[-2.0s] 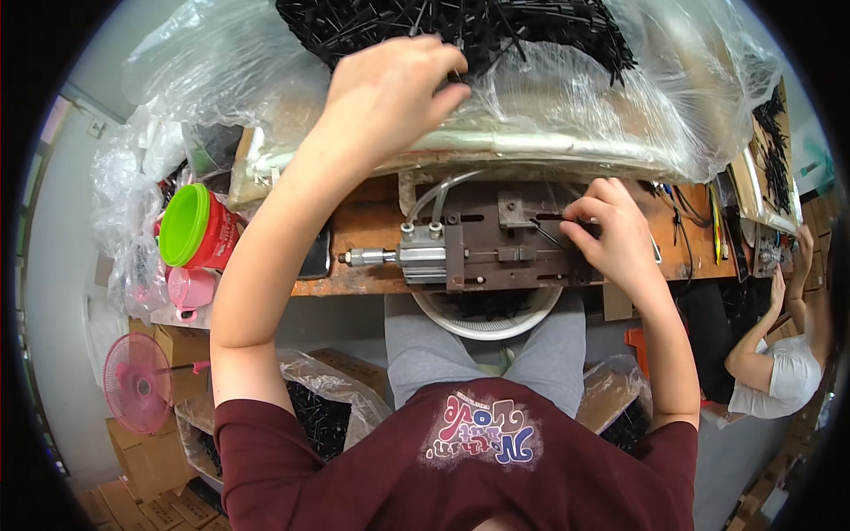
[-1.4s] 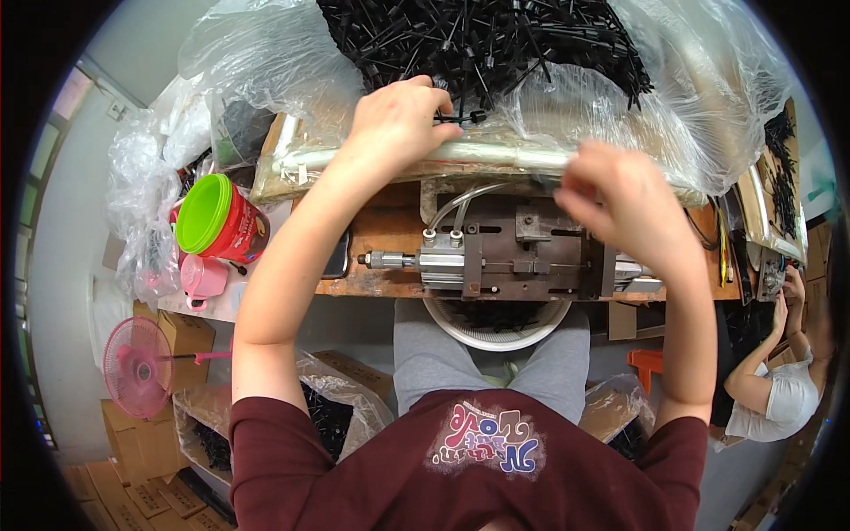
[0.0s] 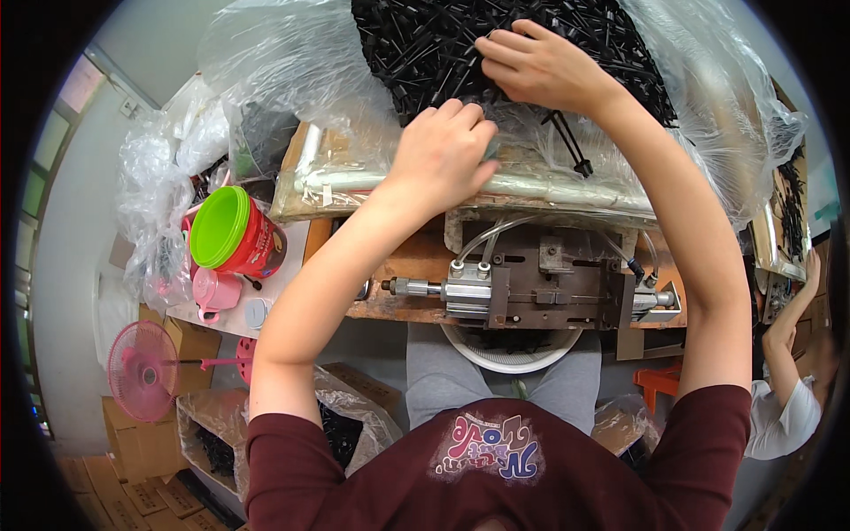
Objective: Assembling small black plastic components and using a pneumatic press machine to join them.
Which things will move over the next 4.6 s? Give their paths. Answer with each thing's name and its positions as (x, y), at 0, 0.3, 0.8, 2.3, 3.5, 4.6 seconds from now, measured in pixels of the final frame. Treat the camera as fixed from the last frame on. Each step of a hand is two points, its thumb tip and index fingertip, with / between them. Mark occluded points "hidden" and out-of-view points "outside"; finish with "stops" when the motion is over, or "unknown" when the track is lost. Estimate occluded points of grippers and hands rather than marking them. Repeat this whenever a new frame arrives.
large clear plastic bag of black parts: (505, 86) (506, 76) (520, 84) (535, 106) (542, 123) (534, 124)
left hand: (487, 150)/(484, 134) (475, 143)/(469, 137) (464, 148)/(458, 146) (481, 226)/(505, 212) (425, 251)/(438, 242) (412, 255)/(427, 241)
right hand: (507, 79)/(493, 65) (509, 69)/(495, 52) (563, 126)/(589, 128) (699, 237)/(698, 232) (665, 252)/(654, 238) (551, 130)/(554, 96)

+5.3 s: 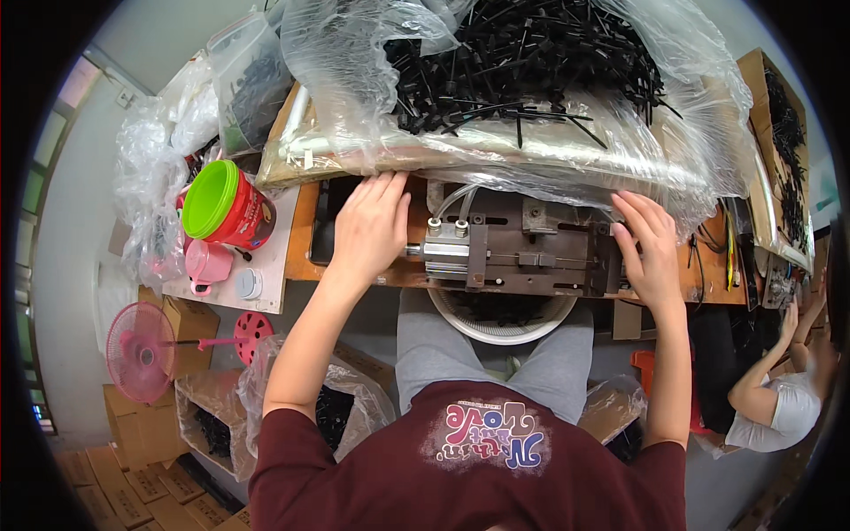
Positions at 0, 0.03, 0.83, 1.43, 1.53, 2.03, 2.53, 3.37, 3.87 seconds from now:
large clear plastic bag of black parts: (518, 90) (517, 91) (520, 85) (513, 68) stops
white round plastic basket: (502, 311) (502, 311) (502, 311) (502, 311) (502, 311) (507, 330) (501, 316) (498, 325) (505, 320)
left hand: (400, 198)/(400, 175) (402, 200)/(400, 173) (379, 181)/(382, 167) (460, 348)/(468, 334) (476, 355)/(482, 339) (474, 357)/(484, 333) (474, 349)/(481, 340) outside outside
right hand: (624, 222)/(624, 201) (631, 224)/(631, 203) (647, 213)/(650, 211) (493, 379)/(492, 369) (486, 383)/(484, 369) (486, 389)/(477, 382) (487, 366)/(481, 352) (484, 400)/(481, 388) (483, 395)/(482, 383)

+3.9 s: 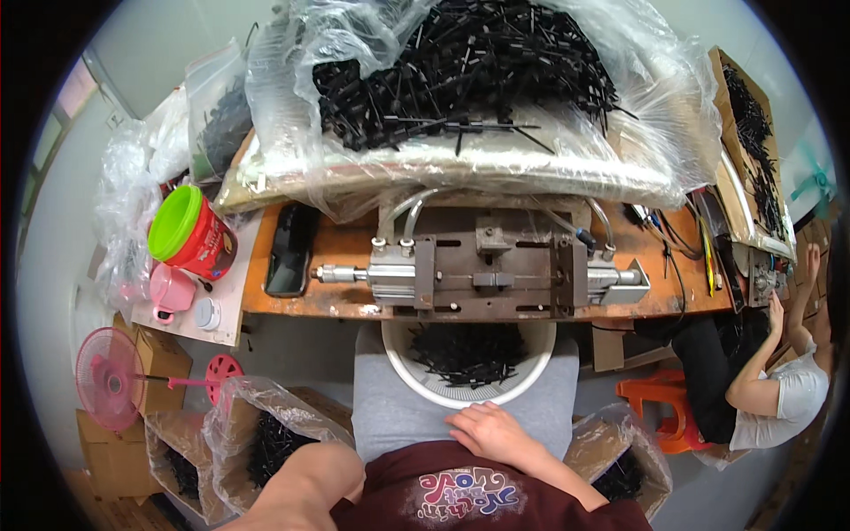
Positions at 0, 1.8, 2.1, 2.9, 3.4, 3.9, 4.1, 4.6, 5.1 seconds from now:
right hand: (454, 436)/(451, 423) (447, 433)/(447, 423) (446, 433)/(444, 423) (451, 402)/(447, 395) (489, 343)/(491, 319) (464, 391)/(461, 367) (459, 398)/(458, 373) (449, 404)/(451, 376) (449, 402)/(452, 367)

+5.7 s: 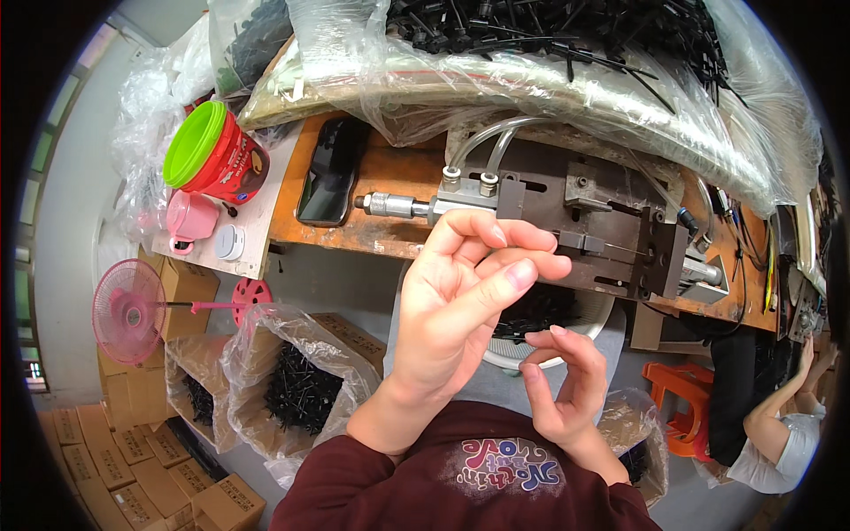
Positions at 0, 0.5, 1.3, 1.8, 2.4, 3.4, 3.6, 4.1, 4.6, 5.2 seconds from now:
black plastic stem part: (617, 64) (617, 64) (617, 64) (617, 64) (617, 64) (617, 64) (617, 64) (612, 68) (643, 103) (587, 326)
left hand: (515, 275)/(494, 234) outside/(373, 444) outside outside outside (455, 425)/(432, 397) (474, 357)/(415, 323) (483, 343)/(452, 284) (517, 335)/(490, 250) (547, 384)/(568, 356)
right hand: (523, 367)/(551, 330) (520, 368)/(546, 333) (506, 373)/(525, 338) (504, 373)/(523, 339) unknown

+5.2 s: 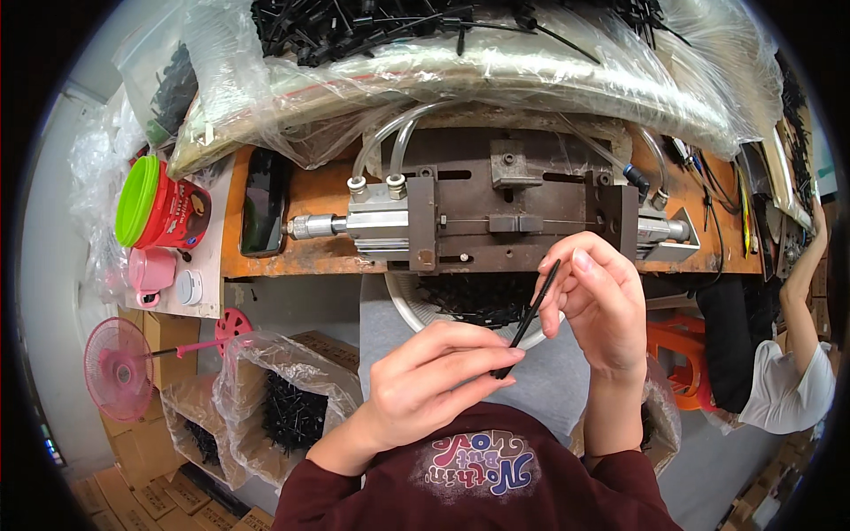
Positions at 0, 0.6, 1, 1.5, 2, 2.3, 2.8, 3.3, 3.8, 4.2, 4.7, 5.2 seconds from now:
black plastic stem part: (530, 316) (525, 329) (532, 336) (542, 336) (540, 333) (540, 333) (536, 331) (526, 234) (518, 213) (519, 215) (519, 215) (514, 236)
black plastic stem part: (566, 42) (566, 42) (566, 42) (566, 42) (566, 42) (566, 42) (566, 42) (566, 42) (553, 40) (662, 35) (668, 169) (626, 239)
left hand: (504, 380)/(516, 350) (500, 382)/(516, 359) (505, 402)/(517, 377) (510, 407)/(517, 379) (509, 409)/(517, 381) (508, 411)/(513, 382) (509, 401)/(516, 376) (519, 320)/(520, 292) (517, 286)/(519, 268) (517, 291)/(522, 268) (519, 294)/(522, 271) outside/(699, 458)
right hand: (576, 255)/(545, 263) (548, 278)/(532, 284) (578, 264)/(550, 274) (580, 280)/(549, 289) (567, 295)/(543, 295) (564, 298)/(538, 297) (543, 321)/(524, 312) (620, 137)/(624, 125) (552, 39)/(567, 35) (639, 57)/(635, 39) (647, 221)/(670, 140) (576, 297)/(618, 267)

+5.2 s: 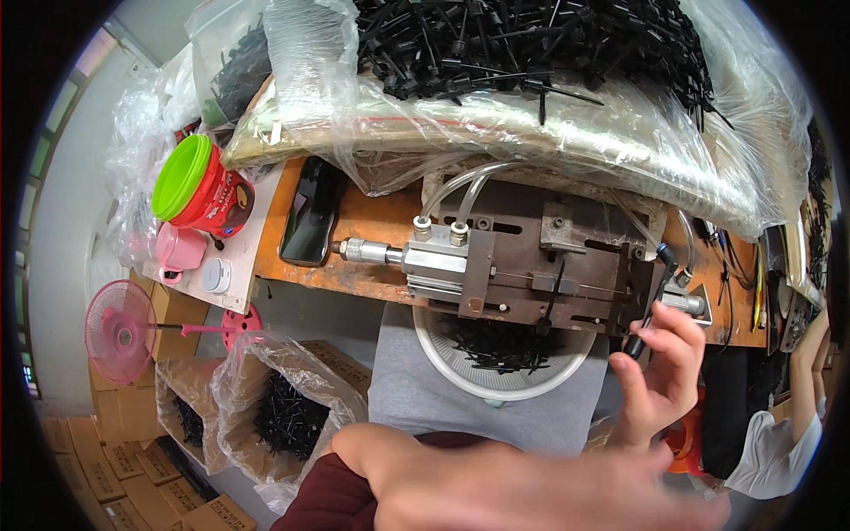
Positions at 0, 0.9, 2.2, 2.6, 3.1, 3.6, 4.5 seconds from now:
black plastic stem part: (649, 312) (582, 344) (577, 324) (557, 283) (556, 277) (553, 278) hidden
black plastic stem part: hidden hidden hidden hidden hidden (603, 67) (561, 284)
left hand: outside/(688, 496) outside (545, 368)/(555, 395) (515, 131)/(494, 130) (536, 79)/(530, 86) (567, 56)/(553, 55) (538, 361)/(548, 337)
right hand: (598, 358)/(639, 336) (534, 395)/(571, 375) (536, 379)/(561, 362) (543, 346)/(555, 331) (542, 342)/(550, 325) (540, 341)/(548, 327) (509, 75)/(485, 54)

